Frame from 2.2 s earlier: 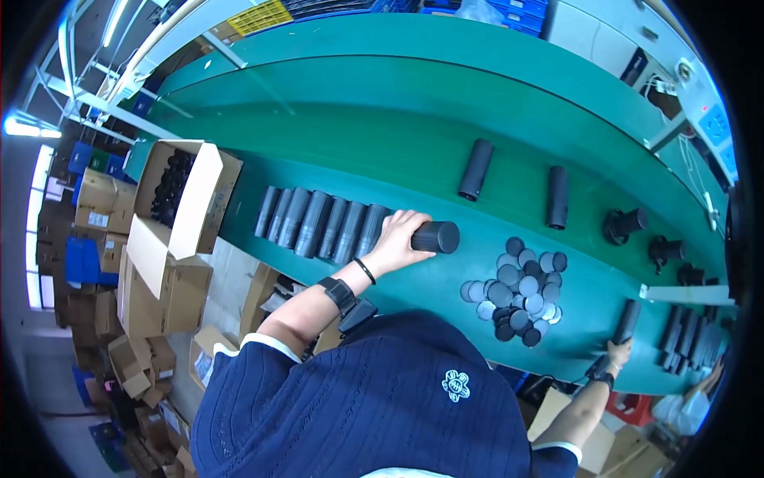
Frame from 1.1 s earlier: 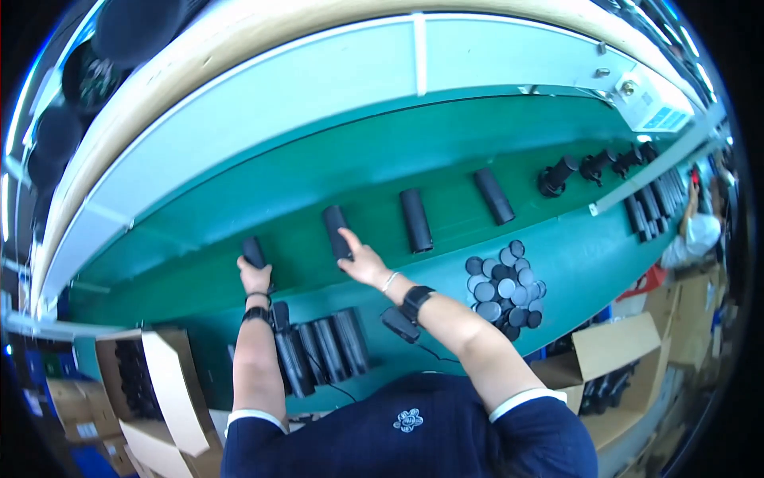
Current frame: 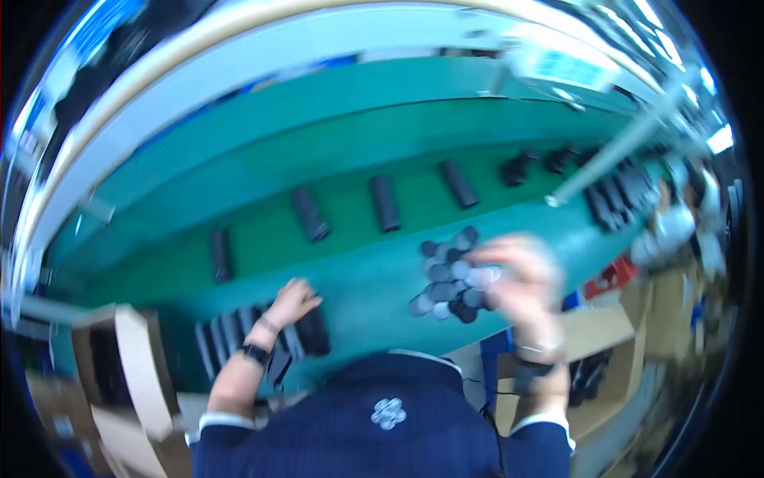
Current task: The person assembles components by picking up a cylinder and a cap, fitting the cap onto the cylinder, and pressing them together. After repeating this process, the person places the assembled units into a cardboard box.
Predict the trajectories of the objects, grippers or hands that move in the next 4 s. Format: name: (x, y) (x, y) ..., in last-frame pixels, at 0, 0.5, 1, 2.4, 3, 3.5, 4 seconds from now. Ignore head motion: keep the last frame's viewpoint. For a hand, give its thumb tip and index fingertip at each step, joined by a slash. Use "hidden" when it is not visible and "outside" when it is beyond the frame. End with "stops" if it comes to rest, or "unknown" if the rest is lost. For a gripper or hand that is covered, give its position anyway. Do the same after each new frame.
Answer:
black cylinder tube: (313, 329) (317, 333) (322, 327) (372, 303) (375, 301) (366, 306) (354, 303)
left hand: (322, 300)/(310, 301) (335, 316)/(323, 306) (332, 316)/(307, 296) (385, 310)/(374, 299) (384, 312)/(379, 300) (375, 312)/(364, 284) (369, 312)/(358, 286)
right hand: (451, 278)/(446, 266) (379, 274)/(365, 264) (549, 254)/(544, 234) (387, 310)/(383, 303) (389, 305)/(386, 299) (434, 274)/(437, 257) (420, 267)/(421, 248)

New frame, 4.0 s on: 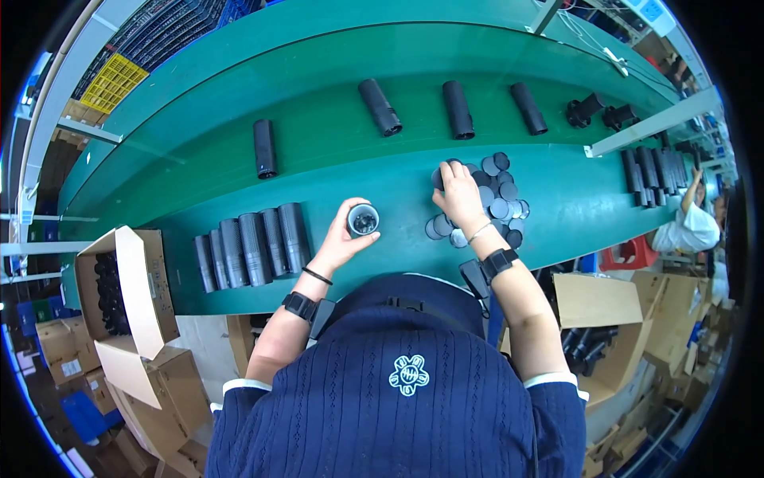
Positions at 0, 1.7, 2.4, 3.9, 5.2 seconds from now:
round black cap: (441, 178) hidden hidden (406, 215) (382, 223)
left hand: (380, 235)/(370, 204) (471, 251)/(454, 229) (470, 247)/(450, 223) (376, 234)/(368, 198) (398, 241)/(386, 208)
right hand: (443, 191)/(446, 170) (422, 172)/(424, 168) (415, 178)/(419, 173) (410, 227)/(400, 194) (397, 236)/(381, 209)

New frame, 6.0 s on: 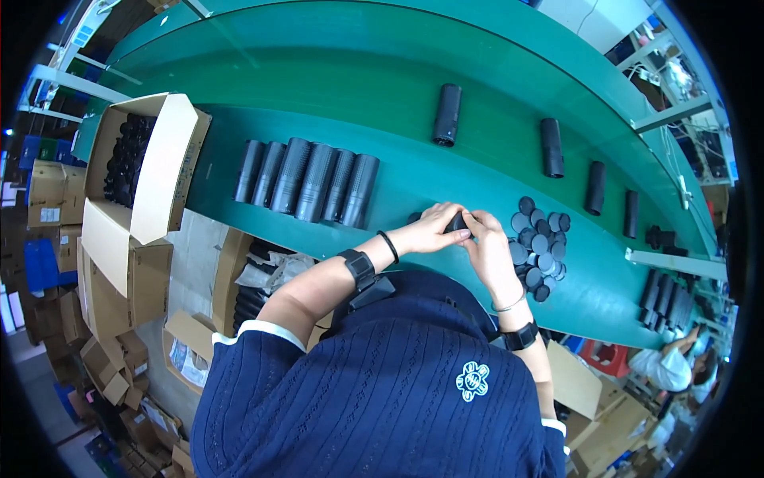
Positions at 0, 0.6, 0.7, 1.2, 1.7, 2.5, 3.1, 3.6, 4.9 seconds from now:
black cylinder tube: (439, 222) (443, 224) (444, 222) (458, 229) (429, 170) (434, 91) stops
black cylinder tube: (359, 190) (359, 190) (359, 190) (359, 190) (359, 190) (359, 190) (361, 200) (402, 202) (436, 229)
round black cap: (458, 223) (448, 223) (447, 222) (441, 226) (420, 145) hidden hidden hidden hidden
left hand: (469, 237)/(466, 213) (455, 238)/(457, 195) (455, 238)/(456, 194) (453, 248)/(457, 195) (433, 179)/(419, 159) (397, 93)/(381, 92) (377, 193)/(375, 180) (412, 208)/(419, 173) (439, 250)/(458, 222)
right hand: (463, 241)/(467, 213) (457, 221)/(449, 207) (455, 221)/(447, 207) (454, 220)/(442, 212) (476, 238)/(471, 232) (528, 244)/(528, 239) (507, 207)/(518, 199) (499, 212)/(503, 206) (475, 209)/(478, 204)

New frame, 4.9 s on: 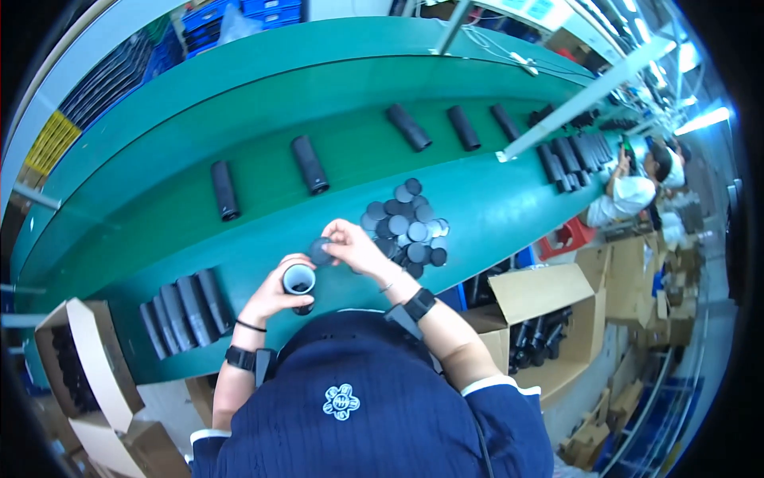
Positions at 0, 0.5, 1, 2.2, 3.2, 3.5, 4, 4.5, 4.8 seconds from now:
black cylinder tube: (301, 288) (312, 289) (301, 290) (286, 282) (284, 284) (287, 280) (287, 280) (279, 281) (278, 283)
round black cap: hidden hidden hidden (331, 282) (329, 258) (309, 264) (303, 267) stops
thin shiny grey disc: (320, 251) (323, 255) (330, 262) (303, 272) hidden hidden hidden hidden hidden
left hand: (313, 303)/(313, 270) (319, 302)/(318, 269) (319, 302)/(318, 270) (315, 293)/(309, 258) (311, 284)/(300, 254) (317, 287)/(301, 250) (319, 286)/(304, 250) (318, 278)/(307, 252) (315, 274)/(308, 255)
right hand: (322, 248)/(322, 242) (327, 256)/(330, 254) (340, 251)/(318, 253) (337, 290)/(310, 273) (341, 246)/(316, 238) (320, 277)/(300, 251) (313, 281)/(297, 254) stops

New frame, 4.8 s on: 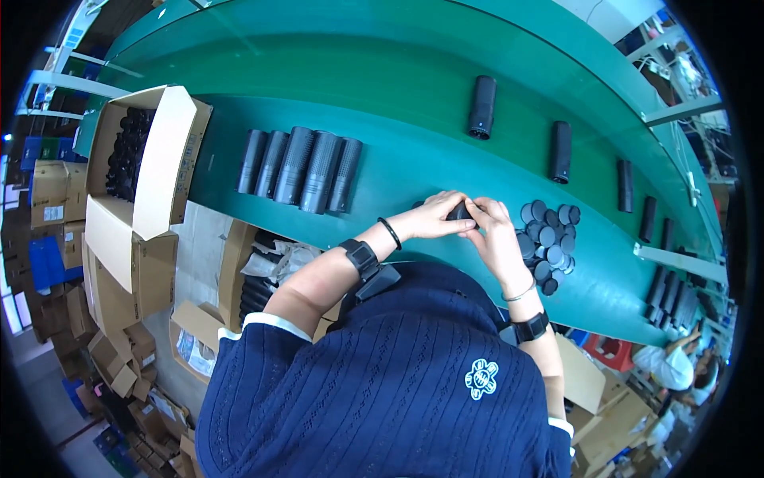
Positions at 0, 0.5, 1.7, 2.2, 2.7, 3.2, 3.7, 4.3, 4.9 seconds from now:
black cylinder tube: (445, 213) (449, 216) (437, 201) (408, 80) (433, 87) (459, 100) stops
round black cap: (463, 213) (453, 217) (437, 180) hidden hidden hidden hidden hidden hidden
black flanged cylinder: hidden hidden hidden hidden hidden hidden hidden (539, 414) (540, 379)
left hand: (472, 227)/(471, 204) (460, 232)/(464, 193) (447, 207)/(446, 179) (428, 91)/(409, 72) (465, 107)/(462, 77) (541, 357)/(542, 355) (530, 383)/(529, 380) (552, 408)/(548, 399) (553, 379)/(559, 362)
right hand: (466, 234)/(469, 202) (461, 216)/(453, 202) (467, 219)/(455, 207) (474, 368)/(473, 364) (442, 402)/(440, 397) (527, 444)/(527, 438) (532, 401)/(534, 398) (530, 434)/(538, 430) (531, 388)/(533, 385)

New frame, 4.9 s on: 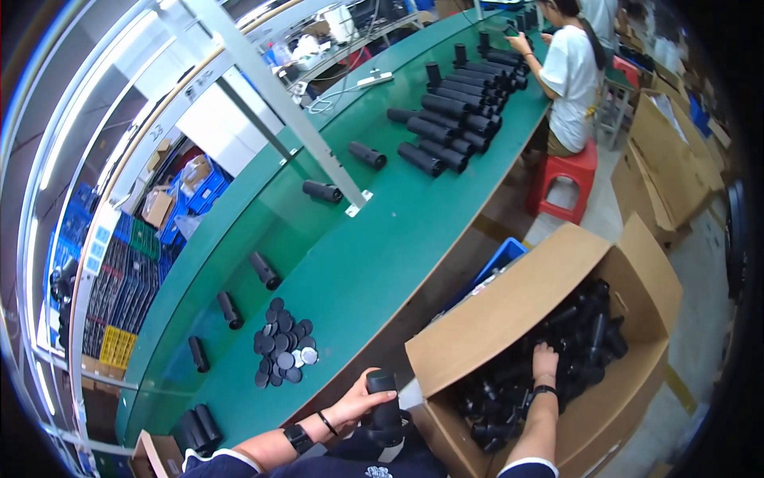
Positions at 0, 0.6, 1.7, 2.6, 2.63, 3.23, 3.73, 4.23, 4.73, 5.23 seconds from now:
black cylinder tube: (208, 423) (208, 423) (208, 423) (208, 423) (208, 423) (208, 423) (208, 423) (189, 433) (227, 395) (230, 393)
black flanged cylinder: (383, 409) (285, 391) (180, 380) stops
black flanged cylinder: hidden (522, 395) (266, 377) (149, 408) (148, 407) (167, 411) (168, 405) stops
left hand: (394, 393)/(387, 374) (270, 381)/(266, 364) (173, 372)/(164, 378) (142, 401)/(138, 406) (142, 400)/(137, 406) (162, 403)/(154, 410) (195, 412)/(195, 410) (185, 434)/(180, 431) (220, 403)/(208, 386) (229, 405)/(220, 396)
right hand: (541, 355)/(540, 350) (523, 415)/(533, 404) (248, 387)/(253, 377) (229, 407)/(230, 406) (230, 408)/(231, 406) (243, 398)/(246, 397) (240, 402)/(243, 401) (225, 422)/(225, 416) (229, 405)/(219, 387) (229, 395)/(220, 392)

